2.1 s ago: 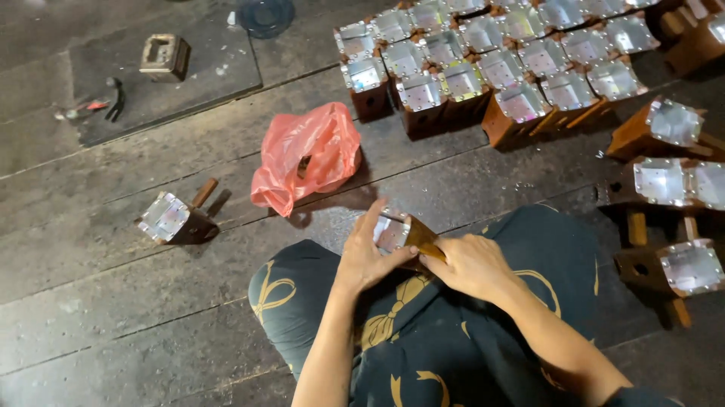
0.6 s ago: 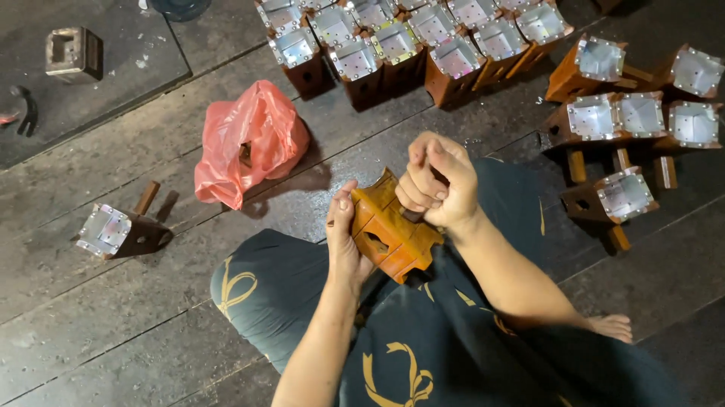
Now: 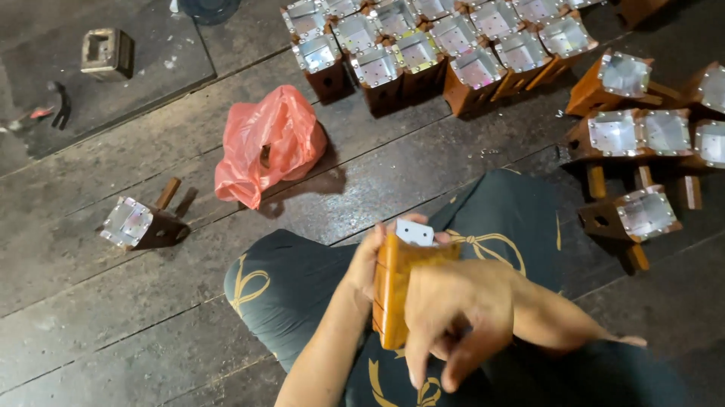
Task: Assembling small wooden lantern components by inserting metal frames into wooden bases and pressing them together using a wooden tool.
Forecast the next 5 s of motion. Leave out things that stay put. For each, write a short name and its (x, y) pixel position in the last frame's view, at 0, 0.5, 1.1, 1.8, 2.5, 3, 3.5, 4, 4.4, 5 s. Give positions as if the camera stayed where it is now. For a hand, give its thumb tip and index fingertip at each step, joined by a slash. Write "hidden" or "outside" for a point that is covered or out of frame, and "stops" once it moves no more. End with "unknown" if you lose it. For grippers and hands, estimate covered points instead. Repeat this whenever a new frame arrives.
wooden lantern base with metal insert and handle: (410, 277) (391, 234) (361, 195) (356, 196) (379, 221) (400, 186) (407, 211) (395, 228) (381, 235) (392, 245)
left hand: (375, 222)/(420, 216) (349, 183)/(372, 175) (341, 183)/(320, 151) (358, 194)/(320, 155) (341, 211)/(355, 204) (334, 194)/(347, 203) (410, 252)/(414, 255) (419, 264)/(399, 275) (409, 261)/(397, 262) (426, 284)/(405, 292)
right hand: (444, 378)/(421, 367) (443, 216)/(439, 225) (398, 183)/(411, 158) (404, 181)/(414, 162) (466, 161)/(417, 146) (408, 211)/(413, 146) (442, 200)/(384, 174) (413, 228)/(374, 197) (390, 242)/(359, 205) (409, 241)/(361, 218)

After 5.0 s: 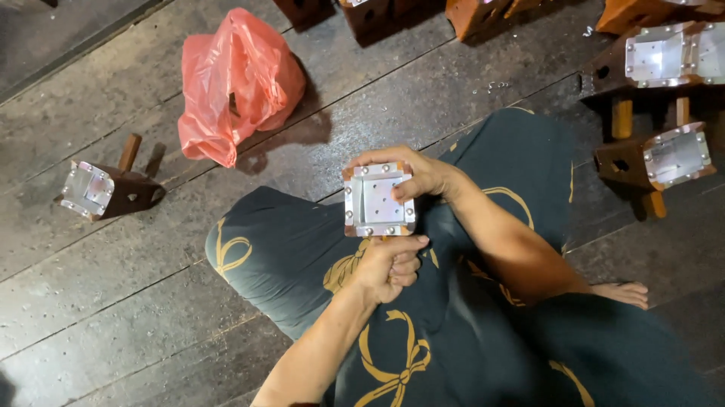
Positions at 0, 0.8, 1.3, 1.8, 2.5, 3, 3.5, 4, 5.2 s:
wooden lantern base with metal insert and handle: (381, 200) (368, 213) (418, 159) (427, 163) (406, 184) (395, 280) (404, 288) (382, 163) (356, 133)
left hand: (421, 238)/(398, 248) (411, 245)/(398, 249) (399, 236)/(438, 214) (391, 204)/(464, 210) (423, 234)/(434, 233) (421, 311)/(436, 304) (416, 272)/(417, 266) (425, 215)/(407, 201) (343, 169)/(397, 166)
right hand: (399, 200)/(343, 170) (368, 224)/(339, 184) (446, 139)/(371, 135) (476, 110)/(387, 131) (455, 182)/(376, 151) (405, 296)/(354, 239) (390, 307)/(351, 241) (385, 116)/(363, 118) (372, 100)/(378, 97)

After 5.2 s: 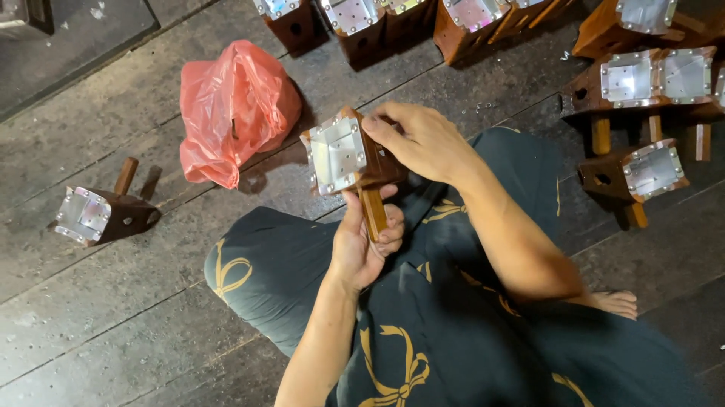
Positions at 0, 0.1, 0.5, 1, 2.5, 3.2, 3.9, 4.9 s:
wooden lantern base with metal insert and handle: (352, 156) (358, 165) (394, 204) (402, 278) (543, 60) (539, 57) (496, 65) (453, 189)
left hand: (341, 192)/(393, 187) (360, 200)/(400, 205) (408, 257)/(423, 256) (424, 300)/(433, 298) (332, 165)/(328, 162) (342, 166)/(339, 161) (348, 168)/(339, 160) (417, 148)/(448, 159)
right hand: (369, 126)/(374, 122) (382, 139)/(365, 122) (453, 179)/(358, 157) (428, 280)/(372, 245) (556, 87)/(578, 80) (560, 85)/(560, 66) (500, 104)/(497, 107) (606, 153)/(534, 139)

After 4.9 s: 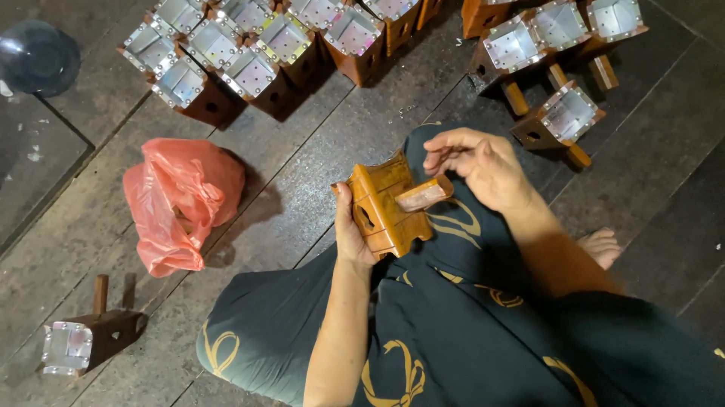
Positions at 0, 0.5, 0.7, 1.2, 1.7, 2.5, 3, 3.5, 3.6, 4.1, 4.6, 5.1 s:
wooden lantern base with metal insert and handle: (387, 209) (397, 254) (388, 261) (346, 199) (265, 190) (315, 170) (319, 174) (322, 179) (323, 179) (324, 176) (322, 174) (328, 175)
left hand: (338, 185)/(377, 181) (365, 211)/(404, 222) (359, 215)/(393, 224) (296, 173)/(342, 154) (215, 220)/(226, 138) (281, 192)/(282, 180) (358, 205)/(349, 199) (363, 199)/(357, 203) (365, 201)/(358, 204) (356, 196)/(354, 206) (356, 196)/(355, 197) (351, 198)/(355, 199)
right hand: (486, 141)/(431, 144) (411, 323)/(409, 295) (393, 337)/(408, 318) (387, 127)/(393, 189) (360, 105)/(311, 107) (335, 145)/(327, 144) (318, 160)/(330, 157) (300, 166)/(316, 153) (301, 165)/(317, 155) (304, 162)/(321, 155) (310, 166)/(320, 154) (309, 169)/(312, 152)

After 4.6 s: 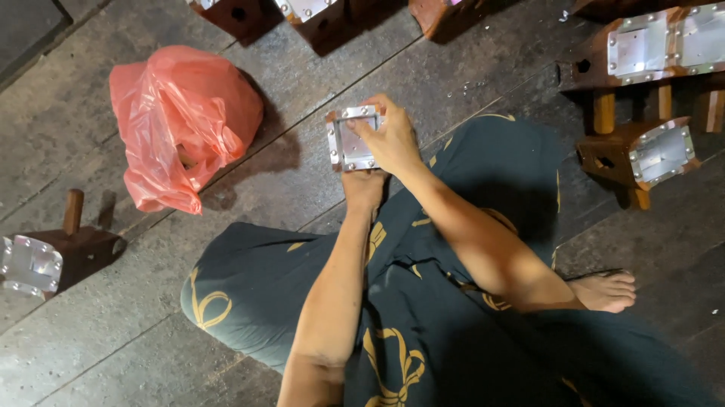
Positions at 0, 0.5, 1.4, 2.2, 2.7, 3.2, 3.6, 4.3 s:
wooden lantern base with metal insert and handle: (357, 139) (364, 142) (345, 222) (360, 354) (358, 389) (365, 307) (357, 169) (343, 158)
left hand: (387, 173)/(386, 173) (380, 172)/(384, 174) (402, 245)/(358, 202) unknown
right hand: (346, 126)/(359, 113) (345, 130)/(351, 109) (387, 258)/(321, 170) (402, 401)/(334, 286) outside/(330, 333) (368, 330)/(332, 276) (417, 120)/(340, 100) (393, 129)/(370, 105)

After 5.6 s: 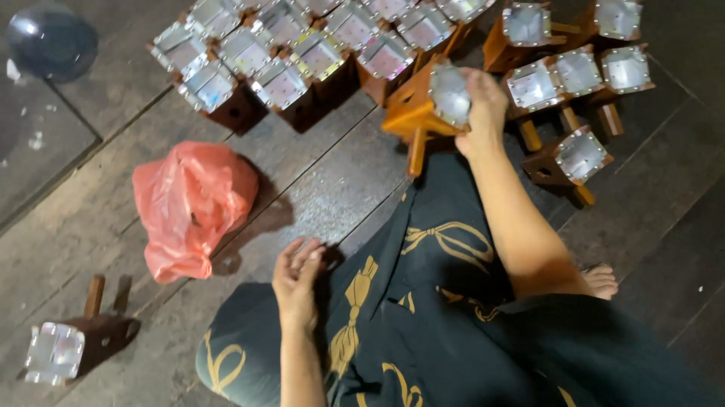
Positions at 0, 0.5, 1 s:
wooden lantern base with metal insert and handle: (428, 104) (470, 90) (475, 94)
left hand: (314, 258)/(301, 241) (309, 214)/(294, 204) (282, 220)/(273, 210)
right hand: (473, 74)/(463, 72) (499, 89)/(498, 87) (390, 114)/(393, 76)

